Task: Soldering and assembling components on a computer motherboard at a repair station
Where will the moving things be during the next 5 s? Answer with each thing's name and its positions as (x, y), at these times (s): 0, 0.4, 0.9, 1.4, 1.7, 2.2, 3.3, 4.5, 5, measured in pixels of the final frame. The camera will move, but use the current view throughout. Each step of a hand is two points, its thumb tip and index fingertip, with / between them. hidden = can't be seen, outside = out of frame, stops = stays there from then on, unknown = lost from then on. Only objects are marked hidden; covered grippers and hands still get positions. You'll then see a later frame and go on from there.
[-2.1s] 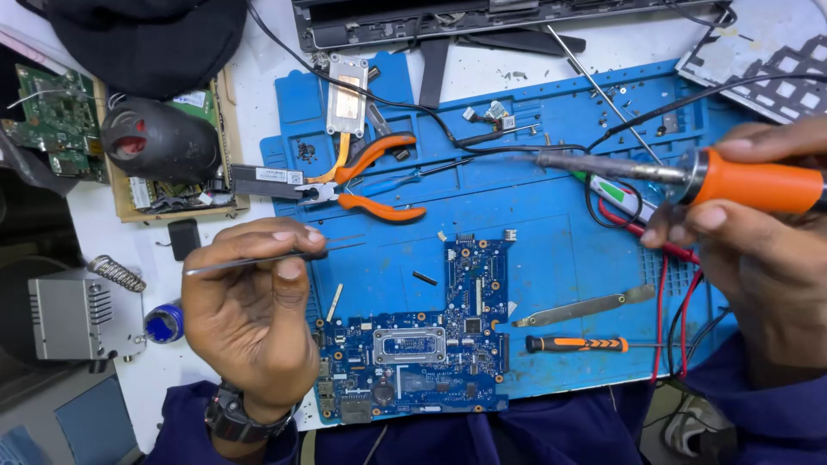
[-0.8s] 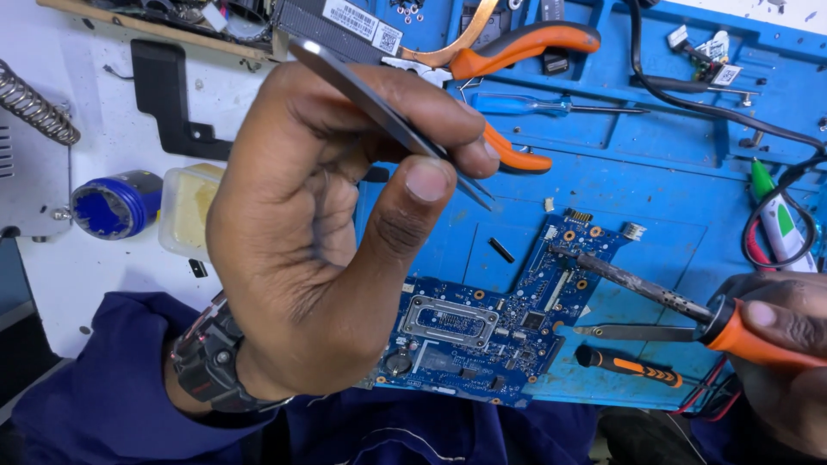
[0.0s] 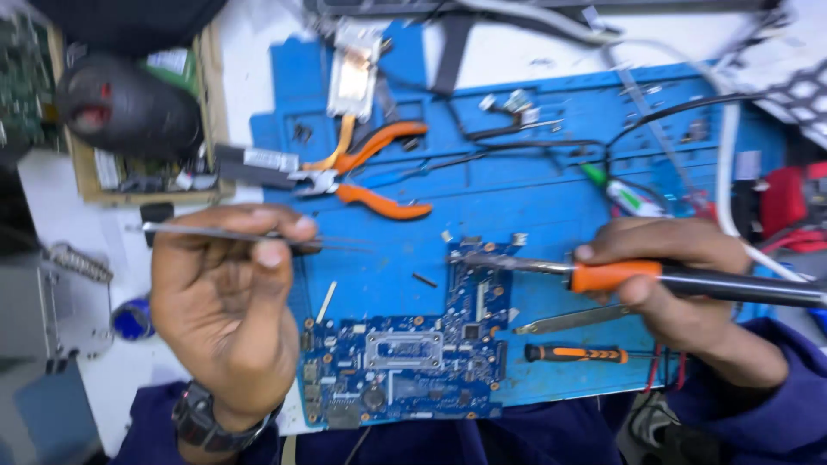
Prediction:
orange and black soldering iron: (615, 275) (648, 382) outside outside outside outside outside outside outside
metal tweezers: (252, 238) (286, 239) (362, 269) (362, 230) stops
flat metal spatula: (575, 319) (575, 319) (575, 319) (575, 319) (575, 319) (575, 319) (575, 319) (558, 315) (676, 410)
black and orange screwdriver: (594, 354) (594, 354) (594, 354) (594, 354) (594, 354) hidden (583, 359) (725, 333) (700, 332)
left hand: (274, 240)/(259, 223) (318, 263)/(291, 241) (387, 303)/(448, 295) (414, 292)/(433, 270) (541, 404)/(581, 375) outside outside outside outside
right hand: (625, 292)/(587, 252) (647, 424)/(591, 353) outside/(767, 395) outside (808, 439)/outside outside/(777, 433) (626, 415)/(632, 392) (634, 351)/(605, 335) (713, 449)/(694, 449)

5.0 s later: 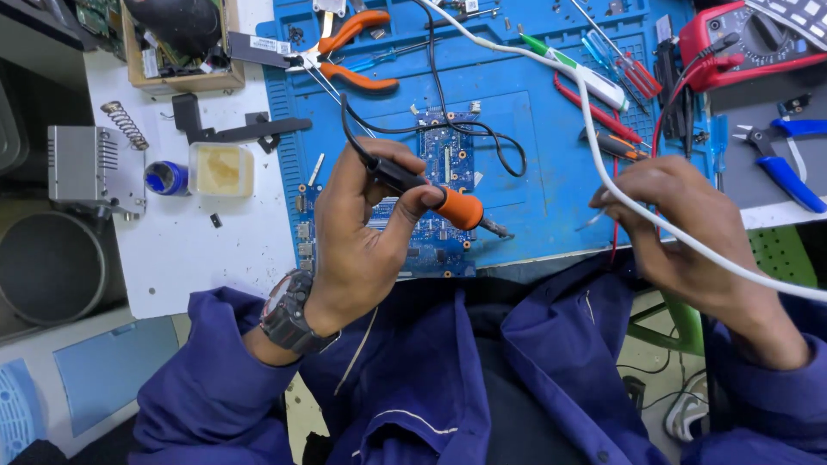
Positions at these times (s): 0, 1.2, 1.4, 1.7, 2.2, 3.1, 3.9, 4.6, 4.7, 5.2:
orange and black soldering iron: (455, 207) (442, 212) (443, 213) (439, 213) (435, 216) (428, 218) (425, 219) (411, 229) (412, 229) (418, 226)
flat metal spatula: (607, 214) (581, 236) (568, 246) (570, 259) (568, 252) (562, 253) (563, 258) (552, 267) stops
left hand: (434, 185)/(414, 164) (424, 185)/(407, 164) (424, 185)/(407, 167) (421, 185)/(402, 167) (420, 187)/(397, 169) (409, 187)/(393, 169) (407, 187)/(394, 172) (404, 194)/(390, 183) (404, 196)/(390, 185) (410, 192)/(393, 179)
right hand: (620, 204)/(602, 204) (540, 248)/(531, 241) (536, 253)/(521, 244) (554, 255)/(526, 259) (538, 255)/(523, 248) (532, 251)/(519, 250) (530, 251)/(516, 253) (519, 260)/(506, 259) (522, 265)/(506, 258) (538, 257)/(510, 256)

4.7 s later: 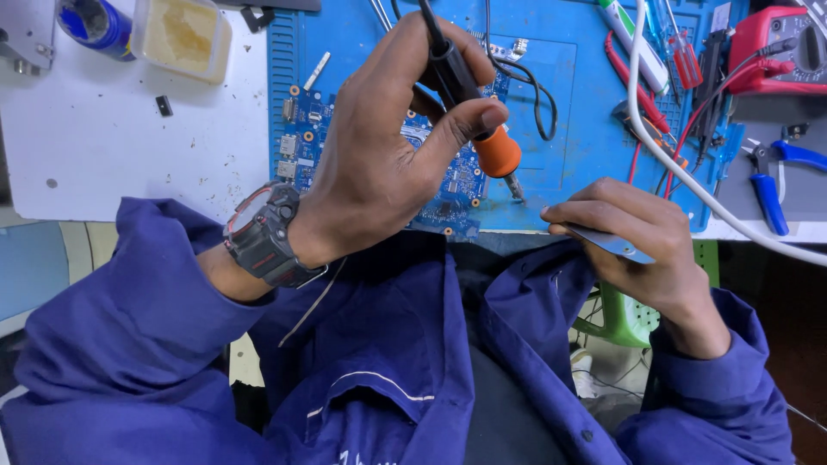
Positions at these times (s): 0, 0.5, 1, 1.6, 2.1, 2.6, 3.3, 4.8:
orange and black soldering iron: (495, 149) (504, 146) (509, 143) (503, 139) (509, 140) (507, 140) (512, 141) (502, 139)
flat metal spatula: (596, 236) (593, 237) (598, 241) (613, 230) (601, 224) (602, 231) (593, 229) (598, 219)
left hand: (502, 100)/(483, 81) (514, 96)/(487, 75) (511, 97)/(498, 64) (505, 84)/(480, 61) (511, 85)/(485, 63) (508, 87)/(486, 65) (502, 93)/(494, 60) (453, 101)/(491, 21)
right hand: (567, 225)/(547, 216) (577, 221)/(548, 215) (590, 217)/(551, 214) (579, 217)/(560, 210) (572, 212)/(556, 211) (578, 217)/(555, 215) (579, 221)/(553, 211) (561, 218)/(560, 215)

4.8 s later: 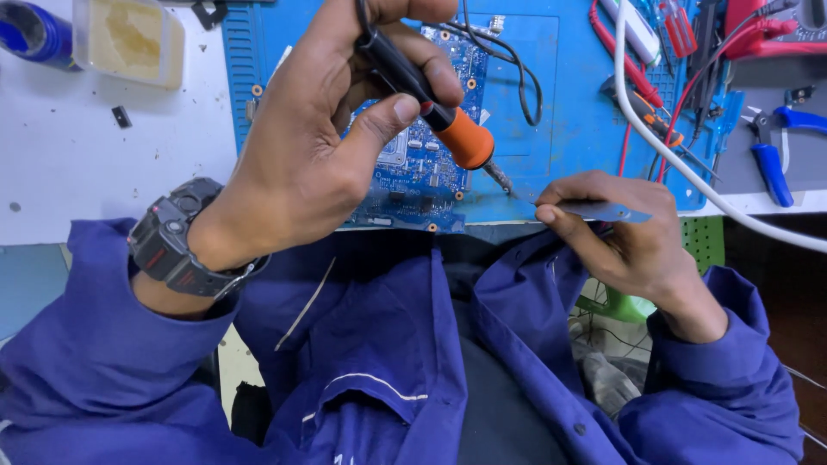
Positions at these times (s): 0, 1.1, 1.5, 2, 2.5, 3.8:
orange and black soldering iron: (464, 138) (456, 138) (464, 134) (524, 118) (584, 154) outside
flat metal spatula: (584, 209) (587, 219) (588, 227) (600, 121) (582, 112) (588, 129)
left hand: (408, 100)/(438, 9) (401, 98)/(424, 14) (410, 90)/(430, 5) (440, 60)/outside (502, 102)/(512, 7) outside
right hand: (545, 210)/(545, 208) (549, 225)/(544, 212) (549, 229)/(542, 216) (655, 147)/(632, 124) (672, 166)/(656, 128) outside

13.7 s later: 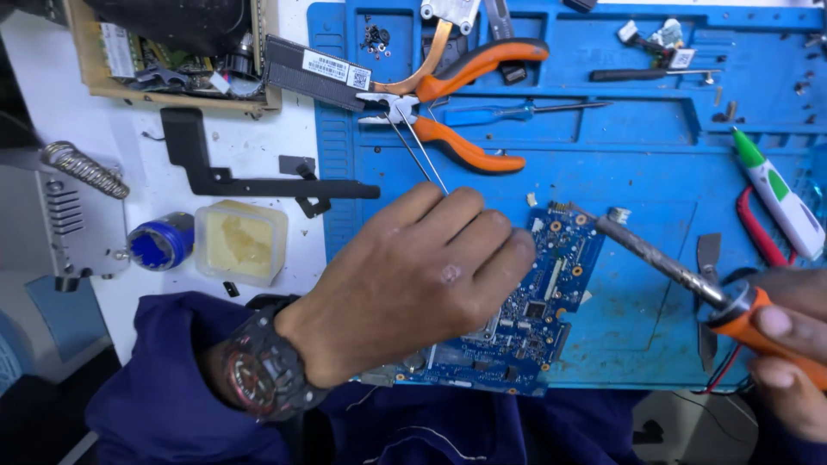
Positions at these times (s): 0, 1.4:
orange and black soldering iron: (762, 329) outside
left hand: (520, 245)/(512, 236) (550, 266)/(532, 310)
right hand: (779, 356)/(762, 296) outside

